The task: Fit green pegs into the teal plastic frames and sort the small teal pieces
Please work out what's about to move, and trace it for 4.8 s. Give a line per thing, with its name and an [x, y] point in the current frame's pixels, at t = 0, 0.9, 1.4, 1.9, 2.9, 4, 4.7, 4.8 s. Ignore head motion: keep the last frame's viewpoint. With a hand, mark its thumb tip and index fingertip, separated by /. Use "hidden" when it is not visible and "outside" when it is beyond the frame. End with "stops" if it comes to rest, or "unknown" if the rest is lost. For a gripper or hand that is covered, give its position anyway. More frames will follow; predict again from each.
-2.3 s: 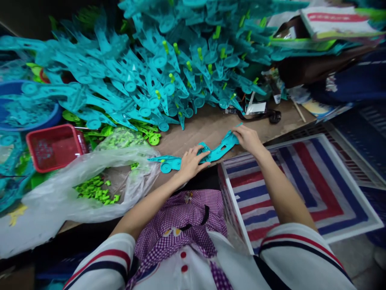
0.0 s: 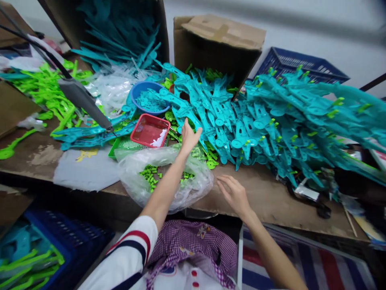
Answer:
teal plastic frame: hidden [194, 143] [197, 176] [228, 223] [253, 209] stops
teal plastic frame: hidden [182, 85] [240, 166] [257, 204] [260, 196] stops
teal plastic frame: hidden hidden hidden hidden hidden [211, 119] [253, 198] [252, 198]
left hand: [204, 129]/[191, 118] [194, 120]/[181, 110] [203, 174]/[204, 173] [219, 215]/[214, 211] unknown
right hand: [216, 183]/[211, 180] [234, 185]/[228, 174] [226, 194]/[223, 195] [280, 230]/[272, 224] [232, 220]/[226, 215] [192, 177]/[206, 149] [253, 216]/[250, 201] [253, 213]/[250, 197]

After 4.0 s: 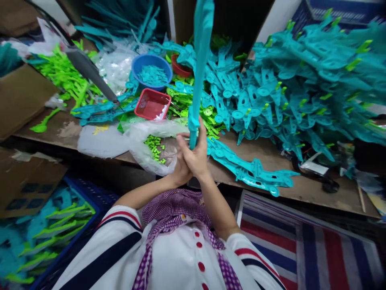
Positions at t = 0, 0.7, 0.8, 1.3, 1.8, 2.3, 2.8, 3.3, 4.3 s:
teal plastic frame: [199, 77] [250, 170] stops
handful of small green pegs: hidden [189, 151] [189, 151] [175, 148] [176, 160] [195, 150] [206, 162] [206, 162] [199, 162]
left hand: [201, 166]/[195, 145] [191, 156]/[193, 146] [190, 155]/[192, 149] [179, 140]/[176, 144] [176, 154]/[178, 153] [198, 141]/[198, 140] [206, 163]/[212, 158] [208, 164]/[214, 159] [203, 162]/[208, 158]
right hand: [180, 133]/[196, 110] [248, 186]/[247, 172] [249, 183]/[247, 170] [210, 167]/[207, 163] [191, 150]/[190, 150] [224, 152]/[224, 154] [220, 147]/[219, 147] [221, 146]/[222, 149] [216, 154]/[216, 155]

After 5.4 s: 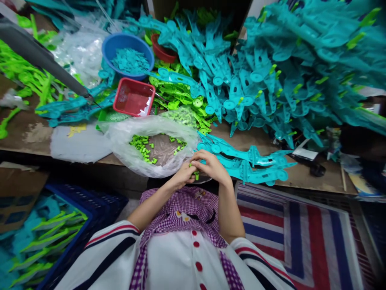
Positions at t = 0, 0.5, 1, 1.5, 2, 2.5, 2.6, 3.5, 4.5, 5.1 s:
teal plastic frame: [244, 172] [244, 172] [244, 172] [244, 172] [244, 172] [244, 172] [244, 172] [232, 206] [233, 164] [233, 164]
handful of small green pegs: [194, 171] hidden hidden hidden hidden [193, 152] [199, 147] [191, 178] [181, 168] [193, 147]
left hand: [203, 164]/[199, 167] [200, 154]/[204, 150] [199, 155]/[203, 149] [199, 154]/[202, 149] [200, 155]/[203, 150] [196, 144]/[201, 142] [200, 141]/[202, 139] [194, 172]/[194, 170] [184, 157]/[181, 156] [199, 135]/[199, 131]
right hand: [190, 160]/[190, 161] [211, 136]/[212, 134] [207, 137]/[206, 137] [208, 139]/[205, 139] [205, 141]/[202, 140] [219, 140]/[217, 135] [216, 145]/[214, 143] [212, 204]/[207, 191] [189, 165]/[189, 156] [207, 138]/[206, 136]

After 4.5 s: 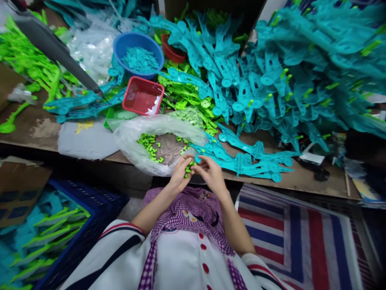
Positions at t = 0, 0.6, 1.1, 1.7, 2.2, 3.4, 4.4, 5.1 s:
handful of small green pegs: [189, 168] [203, 148] hidden hidden hidden [232, 142] hidden hidden
left hand: [193, 158]/[190, 157] [209, 137]/[209, 133] [215, 142]/[219, 140] [226, 146]/[227, 148] [226, 146]/[229, 148] [240, 130]/[239, 133] [258, 137]/[252, 142] [248, 128]/[243, 131]
right hand: [198, 166]/[198, 157] [218, 139]/[216, 138] [233, 135]/[232, 135] [230, 132]/[226, 132] [228, 134]/[223, 133] [254, 146]/[249, 143] [246, 151]/[240, 145] [223, 153]/[223, 153]

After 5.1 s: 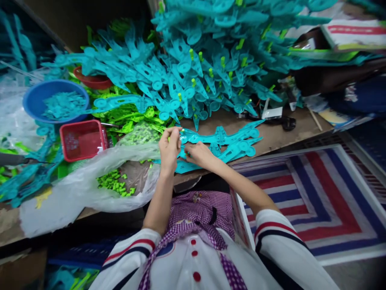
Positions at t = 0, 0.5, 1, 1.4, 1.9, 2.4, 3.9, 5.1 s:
handful of small green pegs: hidden [221, 149] hidden hidden hidden [226, 156] hidden hidden
left hand: [179, 128]/[182, 130] [228, 138]/[223, 149] [232, 147]/[226, 147] [230, 146]/[225, 148] [230, 145]/[225, 147] [228, 138]/[233, 144] [242, 153]/[240, 151] [247, 144]/[248, 143]
right hand: [186, 155]/[186, 154] [226, 152]/[228, 147] [249, 136]/[248, 136] [241, 136]/[239, 136] [242, 137]/[241, 133] [227, 162]/[224, 155] [249, 140]/[247, 143] [273, 139]/[269, 137]

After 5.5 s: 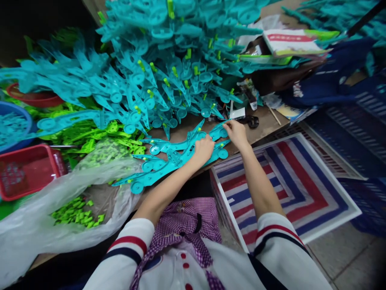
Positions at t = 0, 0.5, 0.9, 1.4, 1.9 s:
teal plastic frame: [179, 164] [179, 164] [179, 164] [179, 164] [185, 185]
teal plastic frame: [190, 140] [190, 140] [190, 140] [190, 140] [186, 157]
teal plastic frame: [175, 157] [175, 157] [175, 157] [175, 157] [179, 168]
left hand: [213, 143]/[210, 143] [212, 144]/[210, 142] [213, 144]/[210, 143] [210, 140]/[208, 137] [202, 158]/[195, 156]
right hand: [223, 124]/[223, 125] [223, 125]/[222, 124] [221, 127]/[222, 126] [234, 154]/[235, 152] [200, 177]/[203, 171]

